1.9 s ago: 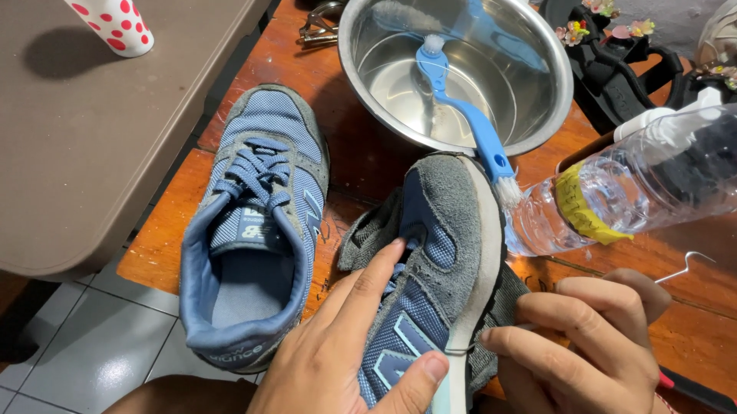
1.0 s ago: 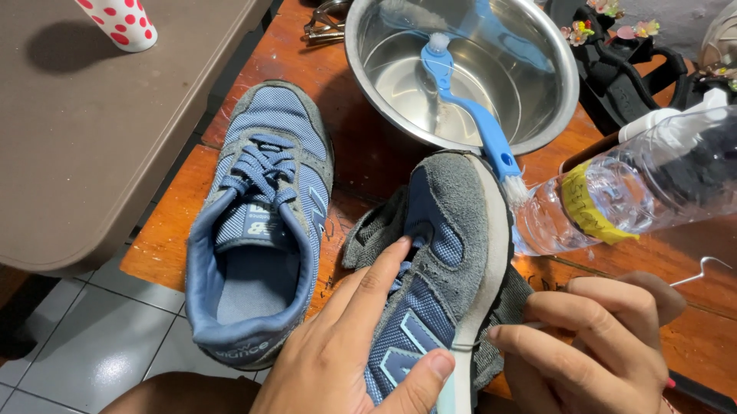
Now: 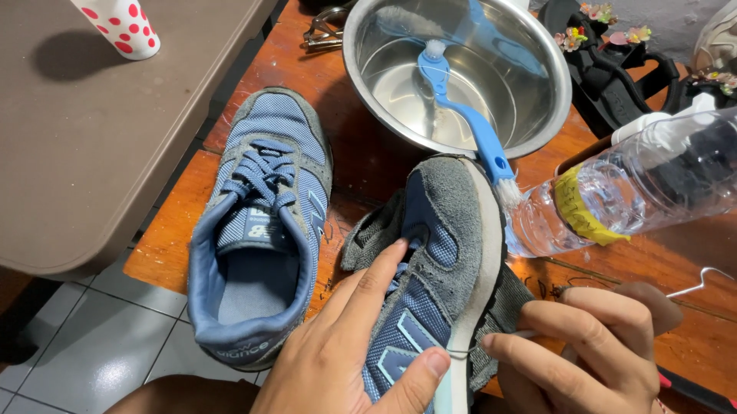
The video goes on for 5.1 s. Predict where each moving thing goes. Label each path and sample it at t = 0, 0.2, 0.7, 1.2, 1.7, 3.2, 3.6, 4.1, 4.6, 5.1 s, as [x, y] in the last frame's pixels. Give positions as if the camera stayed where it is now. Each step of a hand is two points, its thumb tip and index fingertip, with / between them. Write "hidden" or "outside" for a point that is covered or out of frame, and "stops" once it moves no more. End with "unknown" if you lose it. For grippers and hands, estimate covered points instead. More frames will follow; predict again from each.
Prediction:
blue and gray sneaker: [428, 310] [429, 310] [428, 310] [427, 310] [423, 310] outside outside outside outside outside
thin metal wire hook: [599, 315] [599, 315] [598, 312] [592, 310] [590, 311] outside outside outside outside outside
left hand: [440, 346]/[404, 235] [439, 347]/[403, 236] [439, 349]/[403, 235] [439, 345]/[402, 234] [438, 343]/[402, 235] outside/[398, 369] outside/[598, 407] outside outside outside
right hand: [499, 336]/[488, 348] [499, 338]/[487, 343] [500, 338]/[487, 348] [502, 333]/[486, 347] [503, 338]/[483, 349] outside outside outside outside outside

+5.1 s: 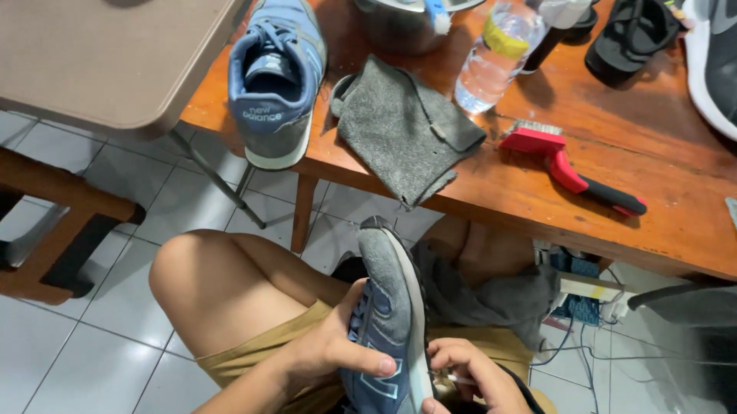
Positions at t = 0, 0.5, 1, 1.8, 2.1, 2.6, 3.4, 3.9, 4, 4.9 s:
blue and gray sneaker: [388, 334] [352, 335] [344, 328] stops
thin metal wire hook: [461, 378] [440, 319] [416, 287] stops
left hand: [388, 360]/[391, 295] [353, 321]/[358, 329] [348, 317]/[353, 324] [350, 315]/[361, 318] stops
right hand: [424, 394]/[431, 364] [400, 332]/[396, 324] [373, 311]/[372, 307] [376, 305]/[379, 306] stops

